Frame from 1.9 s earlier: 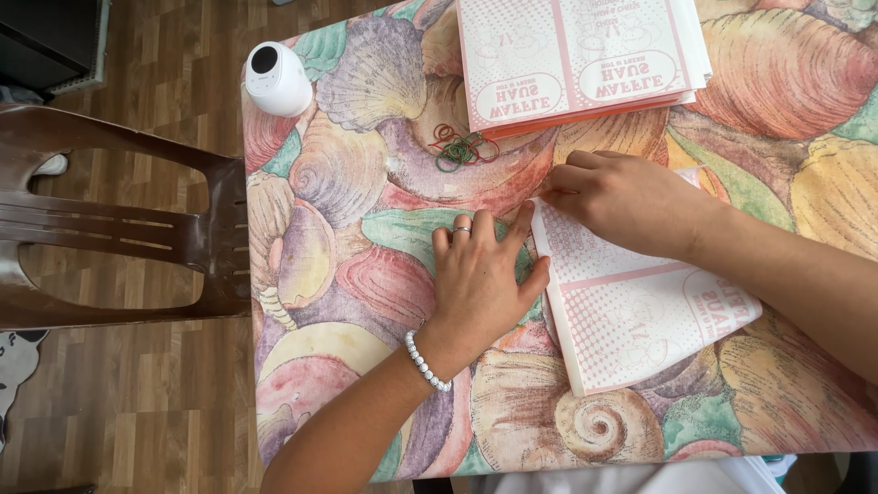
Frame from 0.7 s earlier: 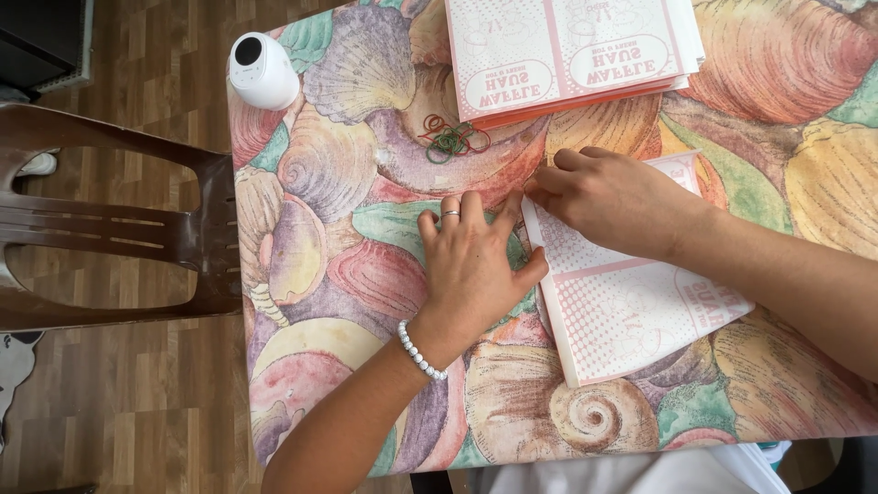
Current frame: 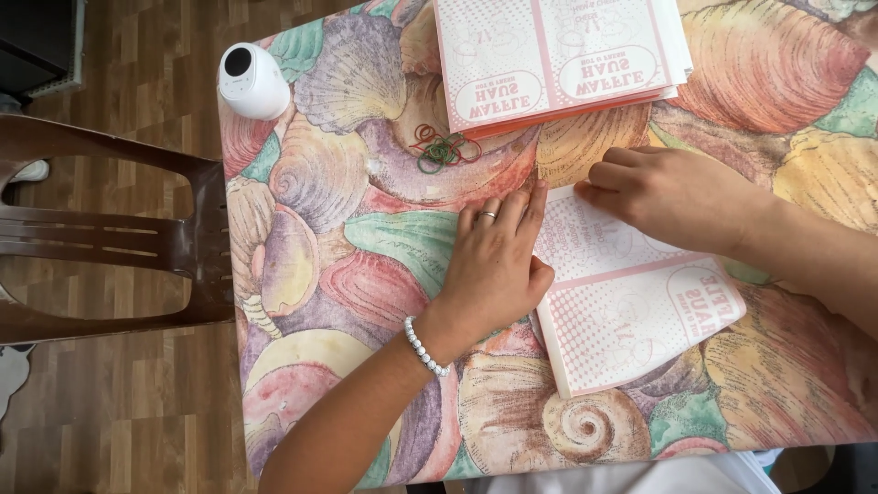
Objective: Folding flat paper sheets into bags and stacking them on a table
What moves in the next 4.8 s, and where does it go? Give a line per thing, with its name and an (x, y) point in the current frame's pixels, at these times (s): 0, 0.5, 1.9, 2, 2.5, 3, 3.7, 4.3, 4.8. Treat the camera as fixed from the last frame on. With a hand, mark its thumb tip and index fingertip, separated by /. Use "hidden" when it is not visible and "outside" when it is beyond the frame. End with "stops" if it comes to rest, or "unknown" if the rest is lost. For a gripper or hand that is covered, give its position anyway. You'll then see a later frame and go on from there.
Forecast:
orange and white Waffle Haus paper sheet: (631, 273) (632, 271) (629, 272) (630, 272) (655, 240) (694, 157) (672, 199) (622, 208) (640, 169)
left hand: (539, 259)/(543, 184) (544, 255)/(553, 191) (555, 220)/(589, 184) (566, 223)/(586, 182) (584, 192)/(563, 185) (579, 177)/(588, 158) (558, 169)/(552, 154) (582, 204)/(507, 102) (552, 196)/(548, 162)
right hand: (609, 200)/(587, 192) (623, 196)/(590, 187) (712, 178)/(678, 173) (705, 173)/(678, 167) (699, 219)/(670, 155) (742, 150)/(742, 125) (775, 186)/(737, 161) (605, 194)/(615, 46) (636, 167)/(664, 72)

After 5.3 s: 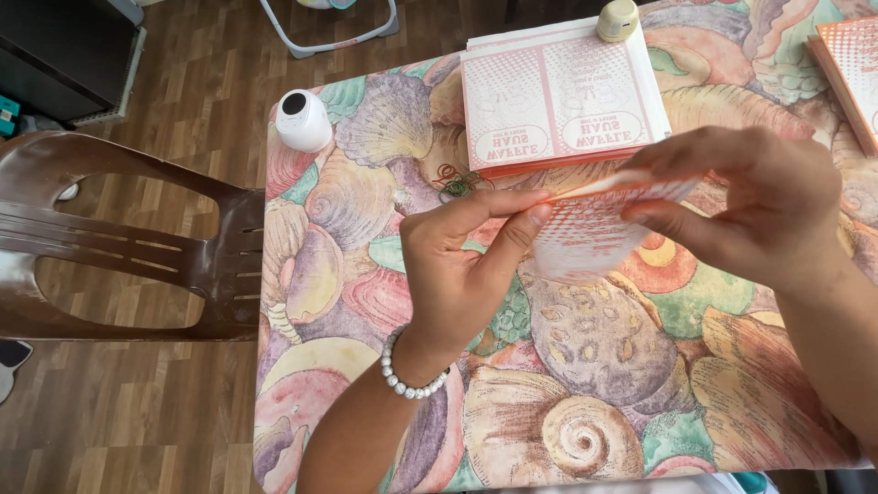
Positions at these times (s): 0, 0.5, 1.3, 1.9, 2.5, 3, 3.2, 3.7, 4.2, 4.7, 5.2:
orange and white Waffle Haus paper sheet: (597, 224) (555, 252) (583, 219) (600, 262) (580, 201) (589, 205) (606, 210) (620, 261) (618, 254) (622, 260) (621, 264)
left hand: (542, 208)/(545, 197) (521, 209)/(527, 202) (529, 203)/(525, 187) (538, 213)/(537, 202) (525, 203)/(525, 199) (518, 212)/(508, 186) (523, 225)/(513, 198) (538, 273)/(534, 262) (561, 295)/(566, 247) stops
right hand: (632, 220)/(665, 177) (599, 295)/(587, 253) (647, 183)/(656, 165) (656, 183)/(667, 166) (532, 245)/(546, 228) (537, 240)/(551, 243) (551, 244)/(561, 249) (571, 313)/(573, 308) (588, 313)/(587, 306) (638, 311)/(632, 299) (683, 313)/(664, 296)

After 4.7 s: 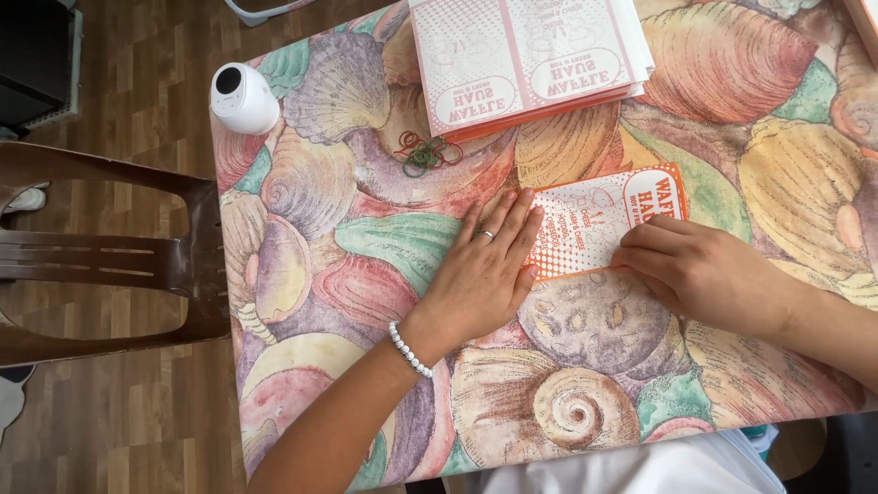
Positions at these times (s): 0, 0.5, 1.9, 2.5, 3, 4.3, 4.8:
orange and white Waffle Haus paper sheet: (601, 222) (601, 228) (597, 219) (600, 222) (602, 221) hidden outside
left hand: (539, 268)/(541, 209) (539, 271)/(542, 209) (541, 271)/(544, 207) (543, 271)/(532, 204) (534, 277)/(531, 213) (470, 128)/(465, 136) (476, 128)/(464, 91)
right hand: (621, 277)/(614, 263) (670, 272)/(649, 255) (637, 181)/(629, 185) (648, 282)/(641, 273) (621, 205)/(611, 199) unknown

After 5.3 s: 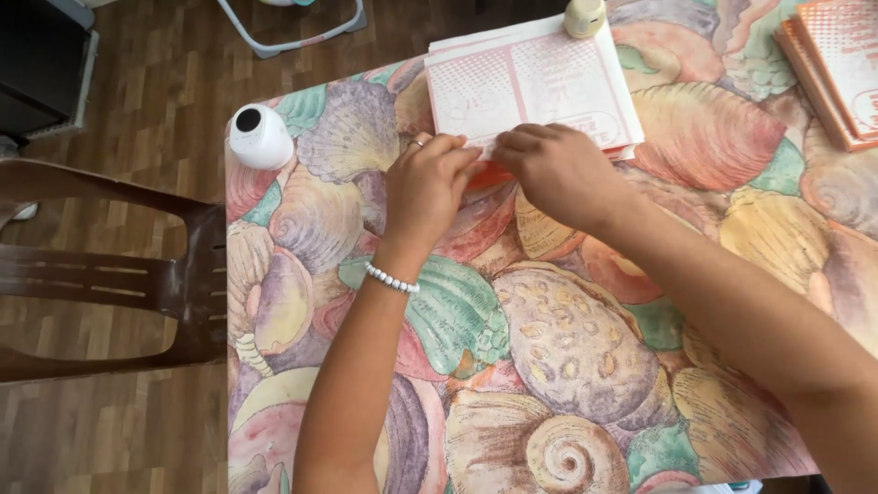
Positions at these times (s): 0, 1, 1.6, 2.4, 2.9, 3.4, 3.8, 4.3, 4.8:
orange and white Waffle Haus paper sheet: (519, 93) (521, 93) (518, 96) (517, 94) (500, 139) (502, 123) (558, 162) (555, 173) (559, 176)
left hand: (479, 161)/(479, 155) (467, 162)/(460, 152) (471, 151)/(464, 149) (459, 153)/(451, 140) (421, 120)/(430, 143) (419, 126)/(425, 125) (461, 175)/(461, 143) (465, 194)/(466, 180) (461, 202)/(468, 210)
right hand: (505, 160)/(497, 159) (505, 133)/(515, 143) (503, 149)/(508, 150) (516, 122)/(503, 116) (518, 114)/(521, 75) (593, 20)/(606, 12) (628, 153)/(641, 136) (632, 187)/(641, 152) (636, 179)/(650, 142)

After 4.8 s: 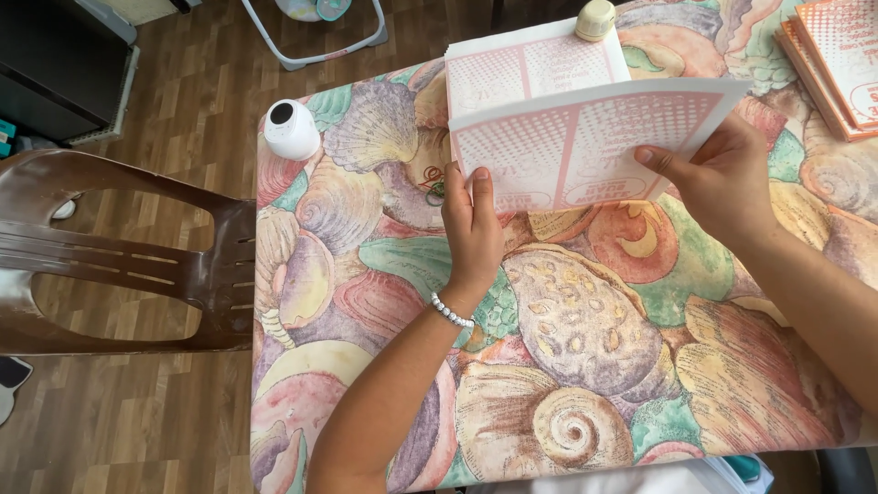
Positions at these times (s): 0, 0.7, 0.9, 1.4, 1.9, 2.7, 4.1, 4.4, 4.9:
orange and white Waffle Haus paper sheet: (569, 151) (574, 153) (575, 153) (557, 162) (616, 273) (605, 278) (607, 288) stops
left hand: (478, 173)/(484, 182) (487, 175)/(485, 156) (487, 174)/(486, 153) (483, 175)/(472, 145) (486, 246)/(486, 227) (507, 233)/(512, 228) (521, 230)/(502, 257) (510, 236)/(504, 254) (527, 248)/(535, 236)
right hand: (641, 153)/(654, 119) (638, 160)/(650, 137) (638, 157)/(688, 72) (545, 120)/(546, 102) (573, 191)/(575, 202) (568, 217)/(563, 217) (584, 234)/(547, 230) (580, 233)/(540, 229) (572, 235)/(561, 233)

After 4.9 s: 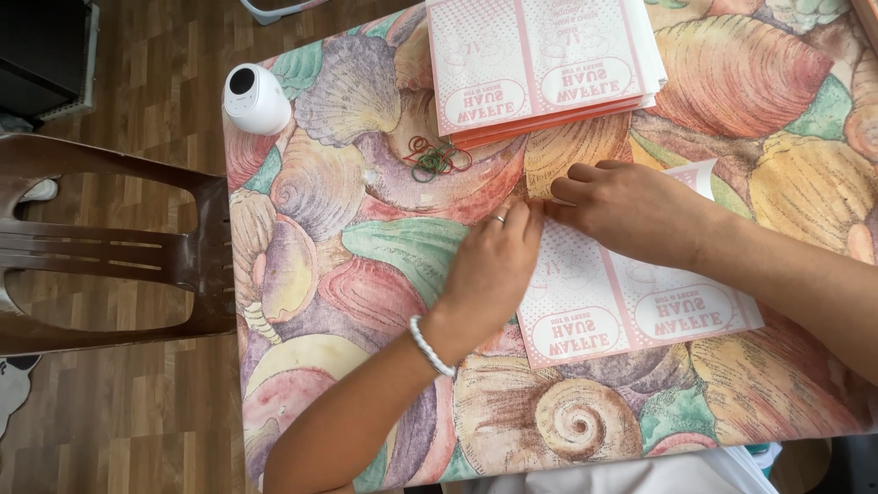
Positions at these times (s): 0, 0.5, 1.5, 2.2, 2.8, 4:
left hand: (525, 230)/(534, 216) (528, 246)/(535, 207) (535, 232)/(574, 194) (565, 229)/(598, 189) (582, 231)/(589, 210) (522, 235)/(554, 205)
right hand: (576, 213)/(564, 211) (618, 209)/(601, 205) (645, 194)/(644, 194) (683, 187)/(664, 182) (693, 184)/(658, 172) (643, 208)/(617, 206)

